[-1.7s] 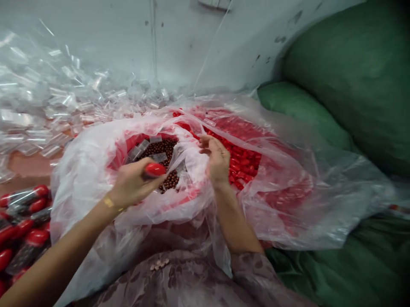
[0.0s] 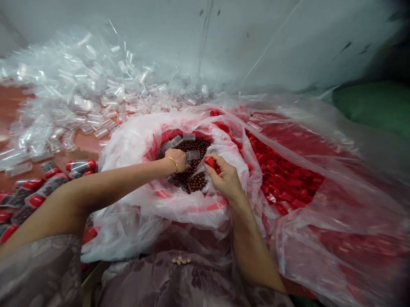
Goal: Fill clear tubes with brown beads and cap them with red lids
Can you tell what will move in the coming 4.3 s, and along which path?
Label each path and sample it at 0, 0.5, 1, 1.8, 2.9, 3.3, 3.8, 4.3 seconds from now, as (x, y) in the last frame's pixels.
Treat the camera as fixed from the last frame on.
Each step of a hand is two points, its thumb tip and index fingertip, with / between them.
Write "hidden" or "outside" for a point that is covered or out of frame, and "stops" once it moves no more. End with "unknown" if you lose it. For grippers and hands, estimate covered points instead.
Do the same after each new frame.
red lid: (211, 163) (212, 163) (212, 164) (218, 158) (214, 156) (209, 156) (204, 160) (203, 172)
clear plastic tube: hidden hidden hidden (198, 148) (198, 159) (200, 159) (196, 164) (197, 174)
left hand: (191, 166)/(181, 160) (182, 159)/(177, 156) unknown
right hand: (206, 165)/(203, 157) (207, 166)/(204, 158) (207, 167)/(203, 158) (220, 158)/(212, 153) (219, 154)/(210, 159) (214, 158)/(204, 152) (207, 164)/(201, 151) (223, 140)/(198, 143)

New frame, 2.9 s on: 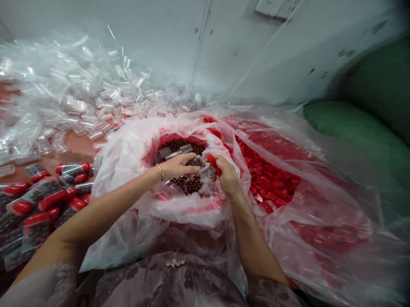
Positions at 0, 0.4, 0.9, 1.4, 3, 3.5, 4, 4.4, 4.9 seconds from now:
red lid: (211, 159) (207, 159) (202, 163) (201, 174) hidden hidden hidden hidden hidden
clear plastic tube: (197, 162) (199, 162) (195, 166) (195, 176) hidden hidden hidden hidden hidden
red lid: hidden hidden hidden hidden (265, 159) (210, 157) (215, 151) (216, 149) (212, 152)
left hand: (205, 170)/(200, 167) (208, 169)/(201, 168) (206, 175)/(200, 171) (198, 183)/(194, 182) (154, 152)/(153, 147) (186, 167)/(195, 163) (191, 164)/(187, 161) (203, 157)/(198, 150) (205, 167)/(203, 159)
right hand: (216, 158)/(208, 162) (212, 161)/(201, 156) (206, 167)/(198, 154) (220, 145)/(196, 147) (263, 160)/(259, 154) (210, 161)/(213, 159) (215, 158)/(214, 160) (216, 158)/(214, 154) (215, 158)/(209, 155)

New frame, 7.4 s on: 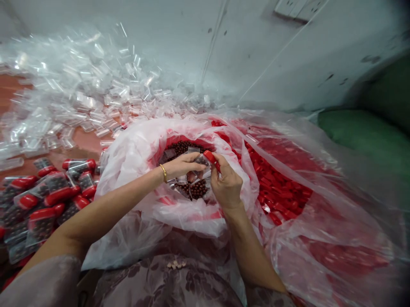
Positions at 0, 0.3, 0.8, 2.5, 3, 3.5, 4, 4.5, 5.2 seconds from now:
red lid: (209, 156) (207, 158) (206, 164) (67, 162) stops
clear plastic tube: (200, 160) (199, 160) (198, 165) (57, 166) stops
red lid: hidden hidden hidden hidden (231, 167) (230, 165) (232, 166) (227, 165) (216, 158)
clear plastic tube: hidden hidden hidden hidden hidden hidden (204, 152) (205, 150) (207, 162)
left hand: (210, 168)/(205, 167) (211, 168)/(203, 166) (211, 176)/(201, 171) (133, 170)/(136, 163) (193, 176)/(194, 176) (201, 168)/(196, 170) (209, 161)/(207, 157) (211, 162)/(209, 153) (217, 171)/(209, 168)
right hand: (214, 165)/(210, 153) (213, 168)/(208, 155) (213, 175)/(207, 165) unknown

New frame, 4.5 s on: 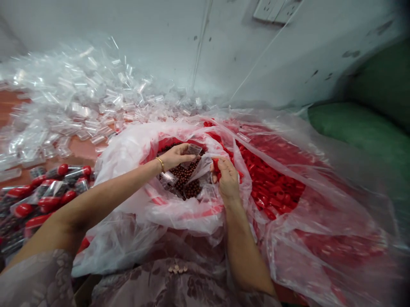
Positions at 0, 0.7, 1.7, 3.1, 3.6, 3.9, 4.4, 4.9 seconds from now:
red lid: (216, 164) (205, 157) (203, 181) hidden hidden hidden hidden hidden
clear plastic tube: (194, 150) (196, 161) (196, 181) hidden hidden hidden hidden hidden
red lid: hidden hidden hidden (267, 168) (222, 159) (226, 160) (229, 156) (221, 154)
left hand: (199, 161)/(199, 153) (205, 169)/(199, 167) (198, 190)/(196, 188) (136, 166)/(138, 164) (191, 166)/(188, 163) (189, 169)/(183, 176) (201, 155)/(198, 152) (204, 171)/(201, 158)
right hand: (218, 160)/(212, 160) (208, 158)/(200, 152) (217, 146)/(193, 144) (260, 168)/(260, 176) (212, 161)/(214, 171) (217, 161)/(217, 172) (228, 158)/(216, 162) (218, 160)/(212, 158)

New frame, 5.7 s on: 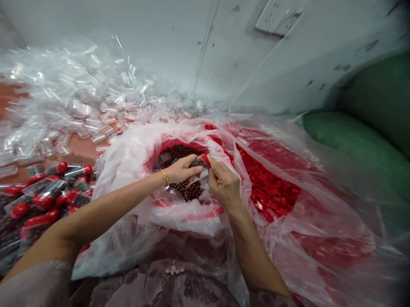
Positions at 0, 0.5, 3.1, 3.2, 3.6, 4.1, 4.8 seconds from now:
red lid: (205, 160) (211, 179) hidden hidden hidden hidden hidden
clear plastic tube: (197, 163) (201, 179) hidden hidden hidden hidden hidden
red lid: hidden hidden (186, 175) (189, 170) (204, 155) (223, 147) (211, 150)
left hand: (208, 168)/(199, 168) (208, 190)/(201, 183) (184, 165)/(181, 162) (183, 169)/(181, 165) (187, 168)/(183, 169) (200, 152)/(197, 148) (199, 161)/(198, 153)
right hand: (210, 168)/(204, 154) (222, 154)/(207, 152) (182, 179)/(191, 177) (183, 175)/(192, 176) (196, 154)/(199, 161) (215, 144)/(208, 151) (205, 152)/(200, 151)

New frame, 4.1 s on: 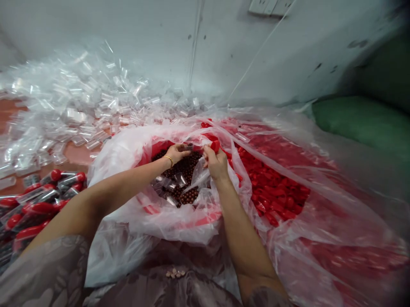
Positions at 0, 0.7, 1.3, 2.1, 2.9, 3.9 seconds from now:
red lid: (215, 147) (204, 150) (197, 153) (202, 151) (191, 156) (187, 167)
clear plastic tube: (186, 148) (184, 155) (177, 154) (184, 162) (182, 161) (181, 169)
left hand: (194, 153)/(190, 149) (187, 164)/(187, 154) (181, 164)/(183, 153) (187, 172)/(188, 163) (189, 168)/(187, 164) (181, 178)/(179, 174)
right hand: (205, 145)/(200, 152) (198, 153)/(194, 152) (186, 154)/(187, 159) (201, 148)/(195, 154) (194, 161)/(189, 151) (182, 176)/(185, 160)

